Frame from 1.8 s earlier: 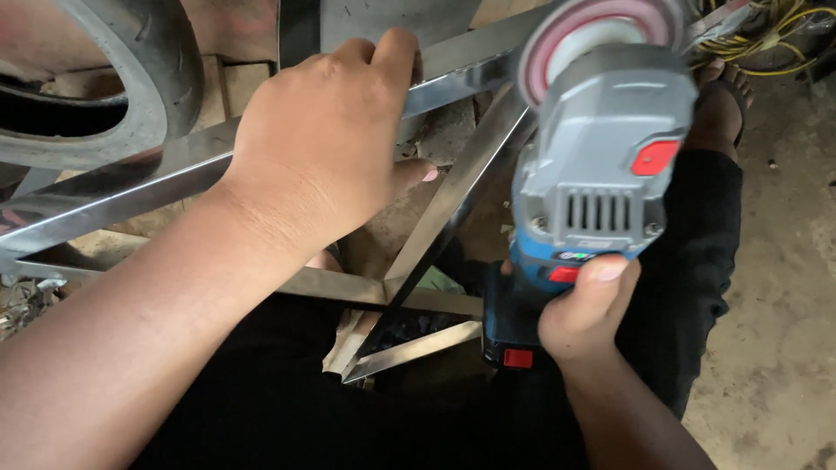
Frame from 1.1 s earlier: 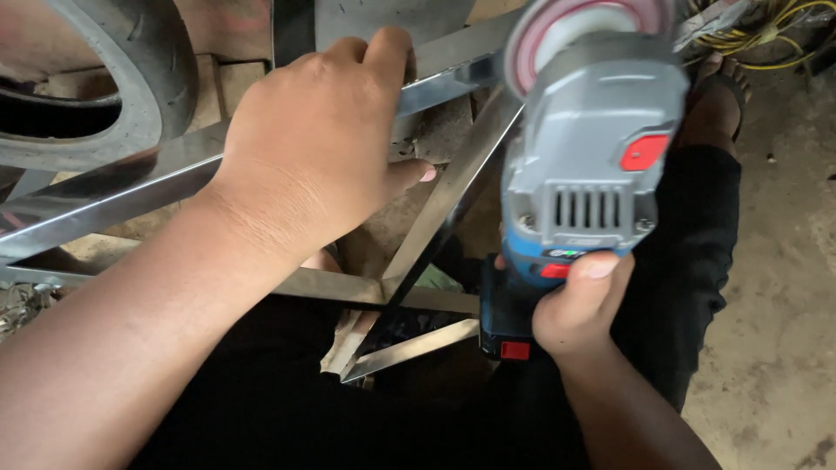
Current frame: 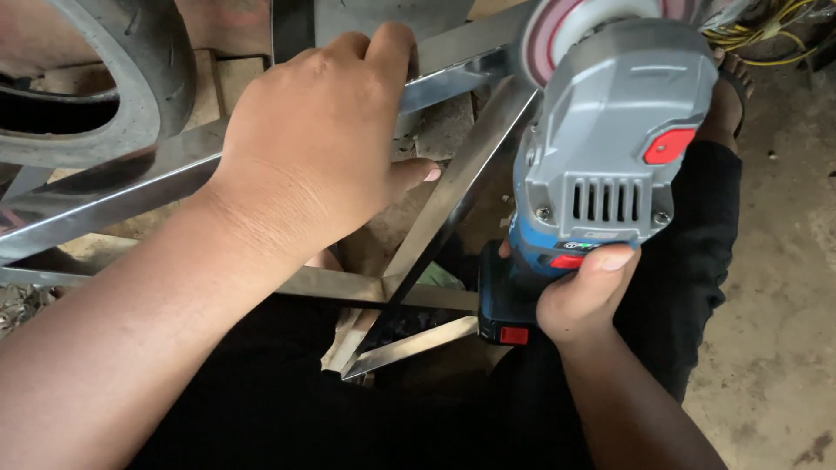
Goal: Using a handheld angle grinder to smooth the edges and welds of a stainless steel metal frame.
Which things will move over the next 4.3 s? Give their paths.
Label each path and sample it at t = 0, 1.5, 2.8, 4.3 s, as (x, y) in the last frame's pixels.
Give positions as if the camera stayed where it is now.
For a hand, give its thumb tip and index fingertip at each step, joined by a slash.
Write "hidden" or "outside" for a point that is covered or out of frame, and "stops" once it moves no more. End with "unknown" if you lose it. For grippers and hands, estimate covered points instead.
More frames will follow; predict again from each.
gray and blue cordless angle grinder: (602, 179) (583, 184) (588, 183) (618, 174)
right hand: (611, 248)/(527, 220) (608, 256)/(518, 223) (610, 252)/(517, 220) (631, 239)/(535, 201)

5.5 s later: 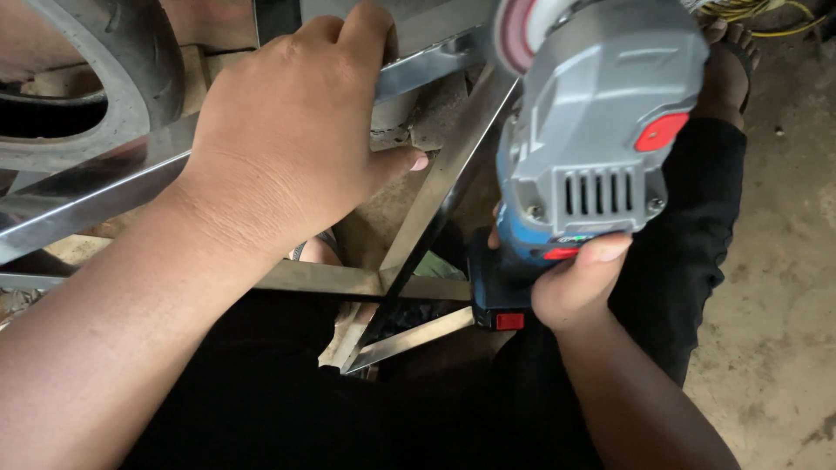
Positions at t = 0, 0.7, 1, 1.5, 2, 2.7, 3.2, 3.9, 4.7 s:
gray and blue cordless angle grinder: (592, 170) (573, 167) (559, 174) (586, 171) (566, 173) (574, 170) (585, 162) (576, 168) (578, 165)
right hand: (616, 242)/(514, 205) (593, 247)/(510, 211) (580, 252)/(504, 203) (601, 247)/(537, 178) (582, 249)/(503, 219) (587, 243)/(505, 209) (601, 239)/(516, 205) (590, 246)/(507, 217) (586, 233)/(503, 211)

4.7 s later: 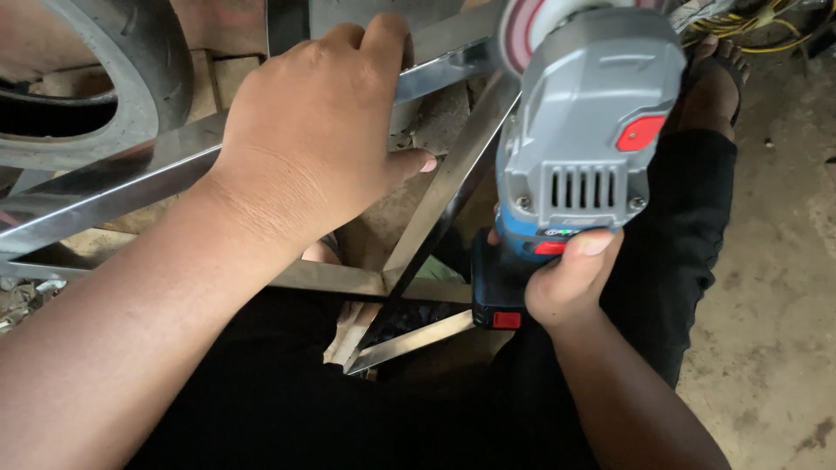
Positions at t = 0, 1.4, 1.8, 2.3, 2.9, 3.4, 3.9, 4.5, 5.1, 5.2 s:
gray and blue cordless angle grinder: (581, 167) (561, 174) (555, 176) (532, 189) (536, 183) (551, 179) (589, 160) (622, 154) (585, 164) (599, 160)
right hand: (590, 230)/(508, 212) (581, 246)/(499, 227) (574, 247)/(505, 212) (557, 252)/(516, 196) (550, 248)/(490, 221) (567, 251)/(491, 231) (612, 234)/(517, 206) (633, 219)/(537, 196) (596, 231)/(518, 198) (605, 220)/(530, 185)

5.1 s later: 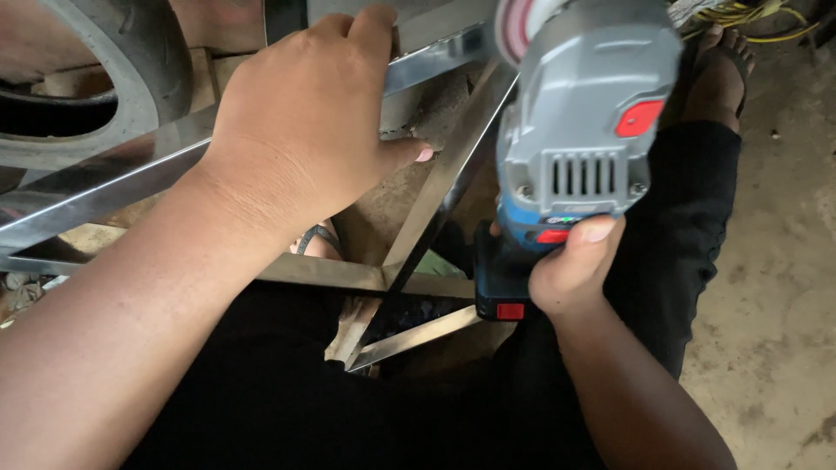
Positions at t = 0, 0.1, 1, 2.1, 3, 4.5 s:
gray and blue cordless angle grinder: (581, 154) (595, 150) (553, 174) (563, 162) (592, 155) (542, 175)
left hand: (426, 157)/(371, 64) (425, 158)/(370, 65) (427, 159)/(379, 54) (495, 199)/(388, 26) (489, 222)/(385, 41) (435, 227)/(377, 71)
right hand: (592, 222)/(516, 190) (601, 211)/(528, 177) (570, 242)/(501, 204) (578, 235)/(496, 219) (594, 224)/(509, 215) (557, 249)/(494, 212)

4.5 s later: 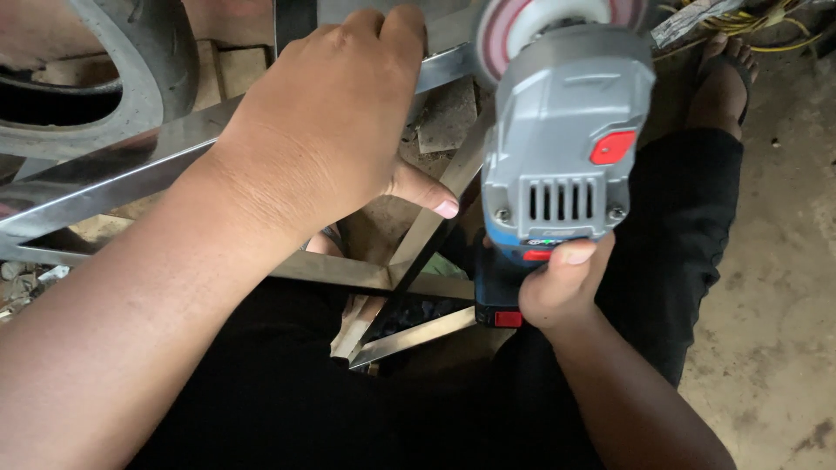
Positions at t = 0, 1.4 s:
gray and blue cordless angle grinder: (558, 176) (581, 170)
left hand: (445, 225)/(393, 67) (457, 183)/(398, 75)
right hand: (574, 250)/(505, 212) (590, 247)/(517, 202)

